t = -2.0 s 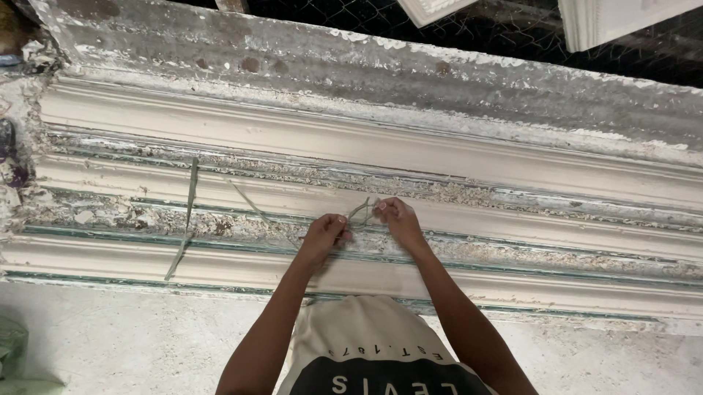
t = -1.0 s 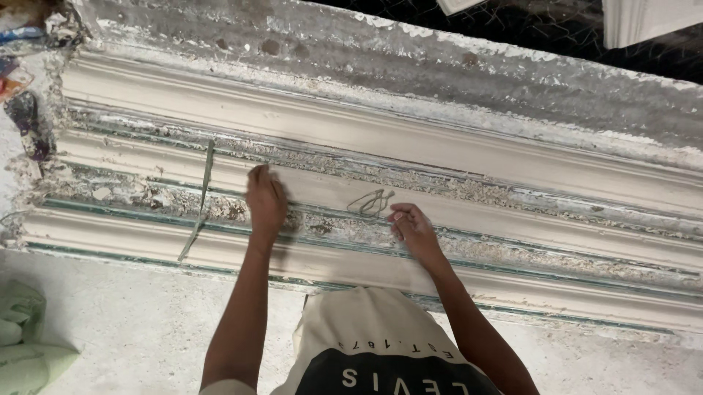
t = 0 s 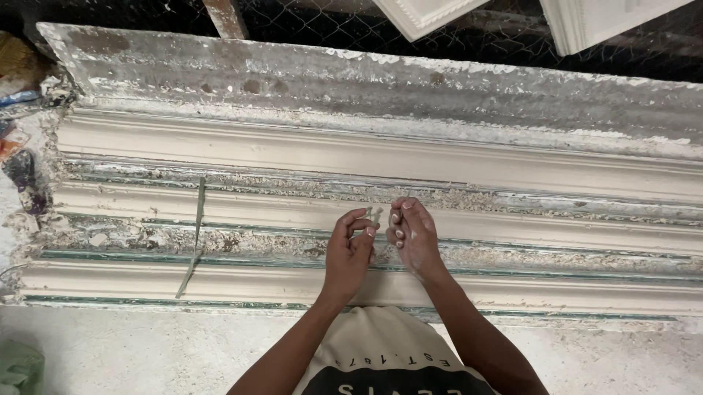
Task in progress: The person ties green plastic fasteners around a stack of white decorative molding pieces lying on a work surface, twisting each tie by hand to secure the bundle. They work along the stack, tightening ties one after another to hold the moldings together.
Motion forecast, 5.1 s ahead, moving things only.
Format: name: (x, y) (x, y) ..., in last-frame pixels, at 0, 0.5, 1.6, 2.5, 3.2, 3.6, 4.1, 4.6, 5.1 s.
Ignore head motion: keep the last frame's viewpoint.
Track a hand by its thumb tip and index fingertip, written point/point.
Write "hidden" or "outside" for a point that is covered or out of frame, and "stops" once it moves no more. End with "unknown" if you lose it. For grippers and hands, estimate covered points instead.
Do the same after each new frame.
thin green plastic tie: (377, 221) (384, 216) (395, 216) (364, 229) (354, 230) (348, 231) (337, 230) (335, 231) (330, 227)
left hand: (371, 232)/(365, 213) (380, 222)/(368, 211) (369, 229)/(373, 220) (359, 254)/(358, 247) (339, 282)/(342, 281) (336, 234)/(340, 236) (325, 220)/(331, 223) (316, 236)/(323, 227) (315, 235)/(321, 230)
right hand: (407, 203)/(397, 209) (394, 212)/(381, 213) (388, 236)/(378, 223) (366, 228)/(361, 231) (357, 276)/(347, 270) (347, 232)/(350, 232) (342, 224)/(348, 222) (334, 227)/(341, 229) (331, 225)/(329, 220)

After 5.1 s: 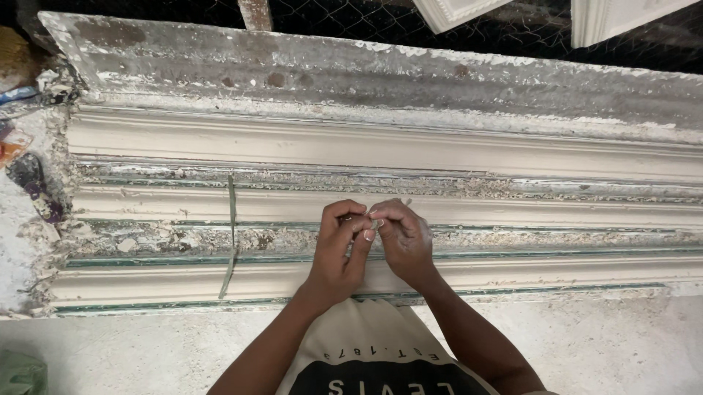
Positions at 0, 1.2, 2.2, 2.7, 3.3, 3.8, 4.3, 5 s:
thin green plastic tie: (376, 223) (367, 219) (380, 225) (388, 231) (376, 222) (377, 230) (389, 234) (360, 224)
left hand: (369, 232)/(373, 227) (366, 216)/(364, 214) (368, 226)/(376, 225) (368, 230)/(371, 244) (354, 217)/(366, 214) (361, 219)/(367, 211) (385, 259)/(391, 267) (350, 200)/(348, 192)
right hand: (377, 221)/(375, 216) (372, 216)/(372, 214) (371, 225)/(367, 212) (404, 226)/(403, 235) (401, 209)/(399, 214) (394, 243)/(397, 247) (394, 219)/(398, 224) (382, 232)/(388, 234)

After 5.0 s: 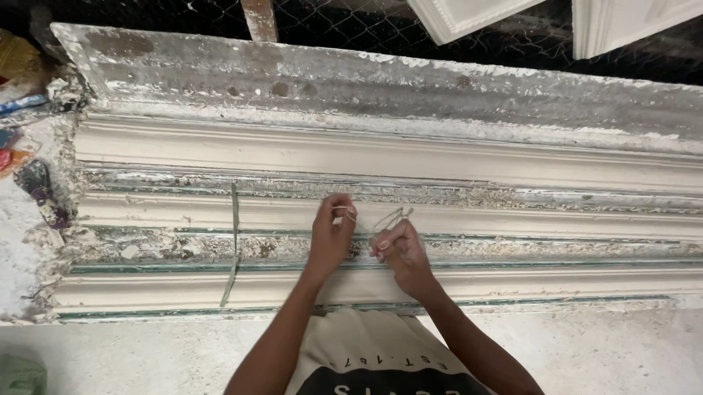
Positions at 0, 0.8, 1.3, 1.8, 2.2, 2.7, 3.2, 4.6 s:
thin green plastic tie: (362, 234) (365, 243) (409, 232) (412, 222) (403, 224) hidden hidden hidden
green plastic strip: (235, 245) (235, 245) (235, 245) (242, 233) (355, 227) (373, 232) (375, 243) (102, 372)
left hand: (352, 209)/(351, 201) (353, 223)/(347, 219) (336, 229)/(337, 228) (243, 223)/(238, 223) (349, 238)/(342, 222) (362, 246)/(361, 238) (366, 239)/(366, 233) (142, 343)/(151, 339)
right hand: (384, 242)/(390, 244) (376, 253)/(380, 256) (410, 217)/(407, 219) (416, 214)/(418, 205) (368, 232)/(361, 218) (382, 218)/(371, 216) (368, 235)/(371, 238) (163, 322)/(167, 316)

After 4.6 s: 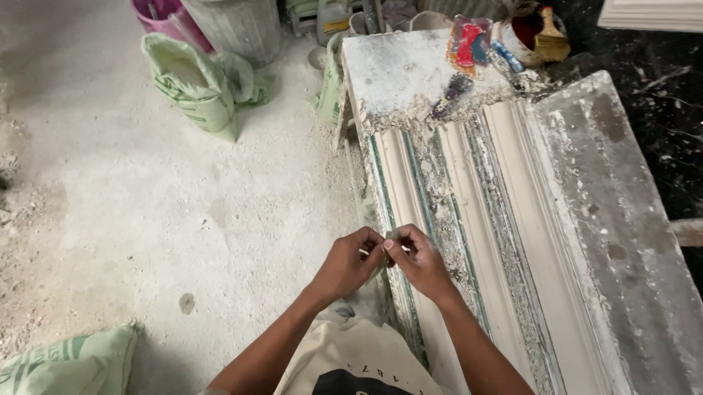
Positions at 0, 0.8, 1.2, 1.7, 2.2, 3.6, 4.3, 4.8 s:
green plastic strip: (389, 247) (421, 270) (438, 280) (451, 265) (448, 282) (443, 274) (362, 268) (411, 302)
narrow green plastic strand: hidden hidden hidden hidden hidden (470, 194) (428, 215) (428, 215)
left hand: (384, 245)/(381, 246) (424, 243)/(424, 246) (442, 250)/(441, 250) (459, 245)/(459, 242) (458, 255)/(455, 249) (488, 190)/(491, 178) (361, 243)/(361, 237) (414, 281)/(410, 272)
right hand: (388, 245)/(388, 243) (433, 252)/(435, 252) (444, 259)/(447, 261) (460, 258)/(461, 256) (462, 260)/(466, 256) (469, 269)/(465, 269) (371, 243)/(370, 243) (417, 283)/(421, 279)

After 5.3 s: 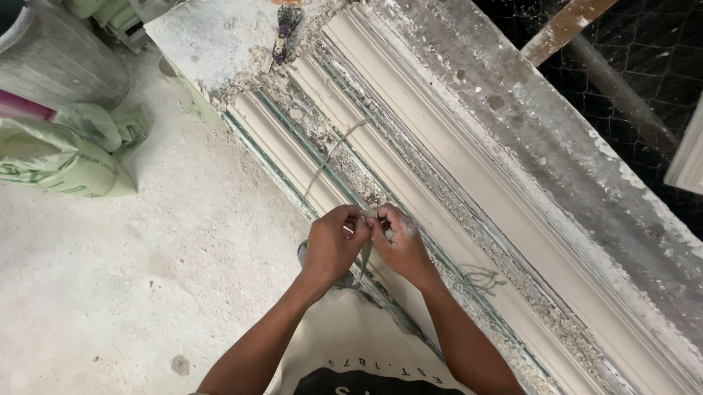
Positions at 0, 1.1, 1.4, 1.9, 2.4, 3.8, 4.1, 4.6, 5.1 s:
green plastic strip: (367, 247) (481, 222) (419, 232) (397, 236) (398, 231) (432, 239) (399, 250) (404, 207) (416, 220)
narrow green plastic strand: hidden (346, 170) (367, 194) (378, 173) stops
left hand: (363, 219)/(361, 214) (368, 126)/(367, 130) (404, 147)/(402, 134) (402, 214)/(402, 207) (402, 217)/(397, 213) (419, 237)/(433, 213) (390, 223)/(394, 223) (393, 219)/(400, 233) (415, 214)/(419, 202)
right hand: (370, 222)/(375, 218) (543, 201)/(535, 203) (445, 203)/(437, 200) (412, 210)/(412, 208) (407, 221)/(414, 204) (469, 213)/(467, 213) (430, 217)/(424, 218) (419, 201)/(400, 199) (432, 212)/(416, 216)

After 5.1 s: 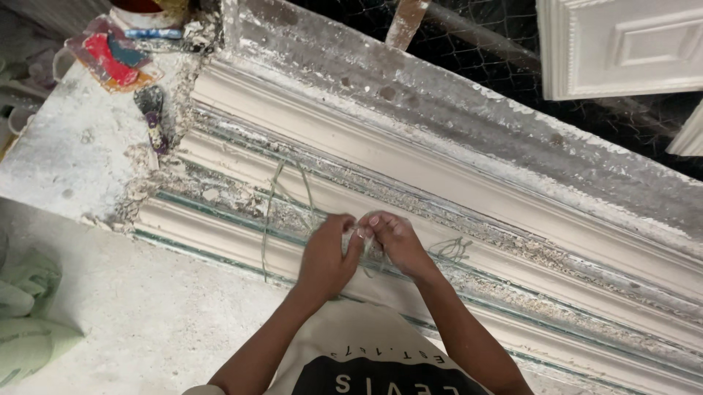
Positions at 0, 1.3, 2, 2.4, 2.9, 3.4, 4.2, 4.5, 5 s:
green plastic strip: (364, 236) (383, 210) (379, 229) (376, 241) (381, 234) (386, 234) (378, 224) (374, 224) (383, 230)
left hand: (360, 237)/(358, 223) (368, 238)/(368, 234) (389, 280)/(384, 276) (369, 253)/(381, 251) (373, 224)/(376, 229) (377, 231)/(382, 227) (371, 224)/(375, 225) (369, 228)/(368, 228) (382, 235)/(379, 232)
right hand: (374, 218)/(362, 227) (374, 218)/(362, 217) (386, 275)/(379, 274) (377, 250)/(373, 245) (382, 231)/(381, 227) (389, 227)/(396, 230) (382, 229)/(379, 220) (375, 229)/(377, 225) (387, 232)/(390, 228)

